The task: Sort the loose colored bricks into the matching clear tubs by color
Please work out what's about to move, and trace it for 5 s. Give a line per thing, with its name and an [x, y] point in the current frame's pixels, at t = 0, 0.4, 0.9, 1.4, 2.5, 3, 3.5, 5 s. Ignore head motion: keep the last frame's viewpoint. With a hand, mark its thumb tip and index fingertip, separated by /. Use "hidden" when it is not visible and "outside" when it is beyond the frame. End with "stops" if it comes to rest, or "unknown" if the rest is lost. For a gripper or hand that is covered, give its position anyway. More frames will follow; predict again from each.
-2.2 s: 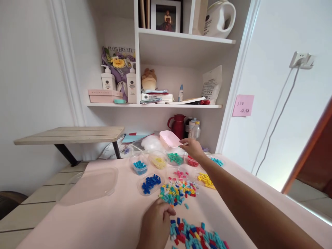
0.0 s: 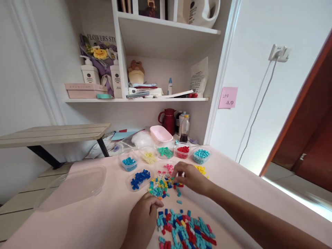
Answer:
left hand: [152, 207]/[163, 209] [150, 205]/[161, 206] [148, 201]/[157, 189] [153, 203]/[165, 196] [153, 204]/[162, 208] unknown
right hand: [175, 179]/[174, 179] [168, 142]/[165, 138] [179, 191]/[165, 186] [180, 188]/[172, 189] [182, 188]/[181, 185] [179, 151]/[180, 153] [171, 142]/[167, 141] [178, 188]/[171, 190]

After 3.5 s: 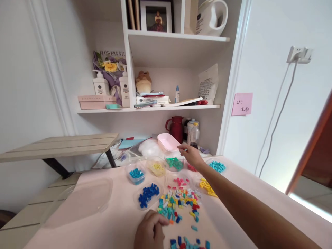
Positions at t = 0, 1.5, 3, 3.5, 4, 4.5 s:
loose mixed colored bricks: [178, 202] [179, 207] [165, 214] [167, 214] [166, 217] [172, 211]
left hand: [156, 221]/[166, 226] [161, 235]/[177, 221] [151, 225]/[165, 224] [152, 225]/[164, 225] [149, 222]/[159, 224] [146, 222]/[156, 220]
right hand: [181, 153]/[177, 151] [192, 209]/[184, 210] [173, 213]/[171, 213] [174, 223]/[171, 220] [171, 228]/[167, 223] [176, 224]/[175, 223]

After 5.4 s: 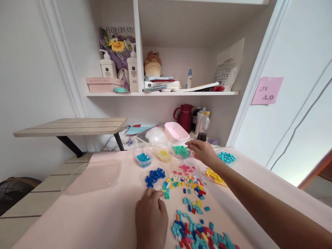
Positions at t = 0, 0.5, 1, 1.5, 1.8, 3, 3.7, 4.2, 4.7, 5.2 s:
loose mixed colored bricks: [184, 187] [182, 187] [178, 190] [169, 188] [190, 189] [190, 189] [190, 189] [189, 194] stops
small green brick: hidden hidden hidden [169, 198] [171, 198] [194, 142] hidden hidden hidden hidden
left hand: [156, 200]/[165, 195] [161, 201]/[172, 193] [157, 200]/[166, 199] [157, 201]/[167, 200] [158, 204]/[171, 201] [158, 201]/[169, 202] [159, 201]/[171, 202] [161, 200]/[172, 199] [162, 200]/[173, 201] [164, 201]/[174, 203]
right hand: [191, 146]/[186, 146] [194, 206]/[180, 196] [182, 201]/[179, 201] [175, 202]/[170, 199] [174, 202]/[170, 199] [193, 147]/[194, 146] [198, 164]/[191, 164] [207, 197]/[194, 189] [206, 194]/[194, 187] [203, 190]/[193, 185]

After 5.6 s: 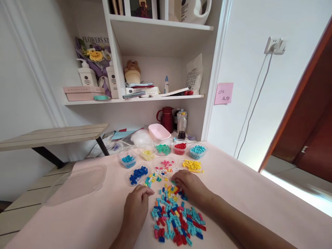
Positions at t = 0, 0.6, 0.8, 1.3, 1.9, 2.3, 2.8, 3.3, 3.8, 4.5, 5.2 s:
small green brick: hidden hidden [175, 179] [177, 179] [163, 137] hidden hidden hidden hidden hidden hidden
left hand: [145, 196]/[154, 195] [145, 196]/[155, 197] [145, 197]/[155, 196] [145, 196]/[155, 196] [145, 198]/[157, 199] [143, 196]/[153, 195] [138, 194]/[145, 183] [145, 195]/[155, 185] [146, 200]/[160, 189] [150, 202]/[163, 191] [145, 199]/[155, 183]
right hand: [179, 181]/[171, 180] [176, 180]/[170, 182] [179, 182]/[173, 182] [181, 182]/[179, 183] [166, 140]/[163, 136] [167, 166]/[162, 168] [167, 183]/[160, 183] [168, 179]/[162, 177] [168, 179]/[165, 181] [168, 185]/[162, 185] [168, 184]/[162, 182]

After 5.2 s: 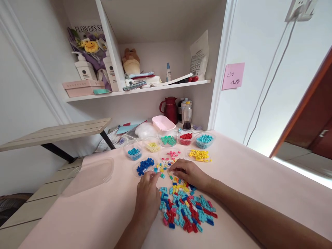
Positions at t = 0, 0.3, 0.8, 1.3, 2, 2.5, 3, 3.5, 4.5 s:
small green brick: [162, 176] [162, 176] [162, 176] [162, 176] [163, 176] [166, 174] [167, 178] [167, 178] [170, 136]
left hand: [153, 189]/[162, 174] [154, 191]/[166, 180] [150, 186]/[160, 179] [155, 190]/[166, 180] [155, 189]/[163, 178] [156, 190]/[167, 180] [151, 187]/[162, 183] [151, 186]/[162, 184] [151, 187]/[162, 186]
right hand: [175, 174]/[169, 172] [174, 175]/[170, 175] [173, 176]/[167, 178] [170, 172]/[167, 173] [172, 177]/[166, 176] [171, 177]/[164, 173] [172, 177]/[166, 175] [174, 178]/[170, 177] [172, 138]/[172, 138]

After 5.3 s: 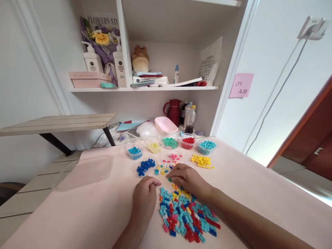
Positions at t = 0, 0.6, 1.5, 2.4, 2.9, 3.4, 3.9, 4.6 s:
loose mixed colored bricks: [173, 187] [173, 187] [173, 187] [172, 181] [168, 182] [175, 183] [177, 185] [178, 183]
small green brick: [170, 180] [173, 178] [169, 132] hidden hidden hidden hidden hidden
left hand: [151, 186]/[160, 186] [153, 187]/[162, 187] [152, 187]/[161, 189] [152, 186]/[158, 173] [151, 189]/[157, 174] [150, 186]/[160, 179] [159, 191]/[170, 182] [160, 184]/[167, 182]
right hand: [172, 179]/[166, 178] [175, 181]/[173, 179] [175, 131]/[173, 126] [176, 172]/[168, 167] [171, 179]/[165, 166] [186, 167]/[180, 169] [191, 182]/[188, 184] [239, 195]/[228, 176]

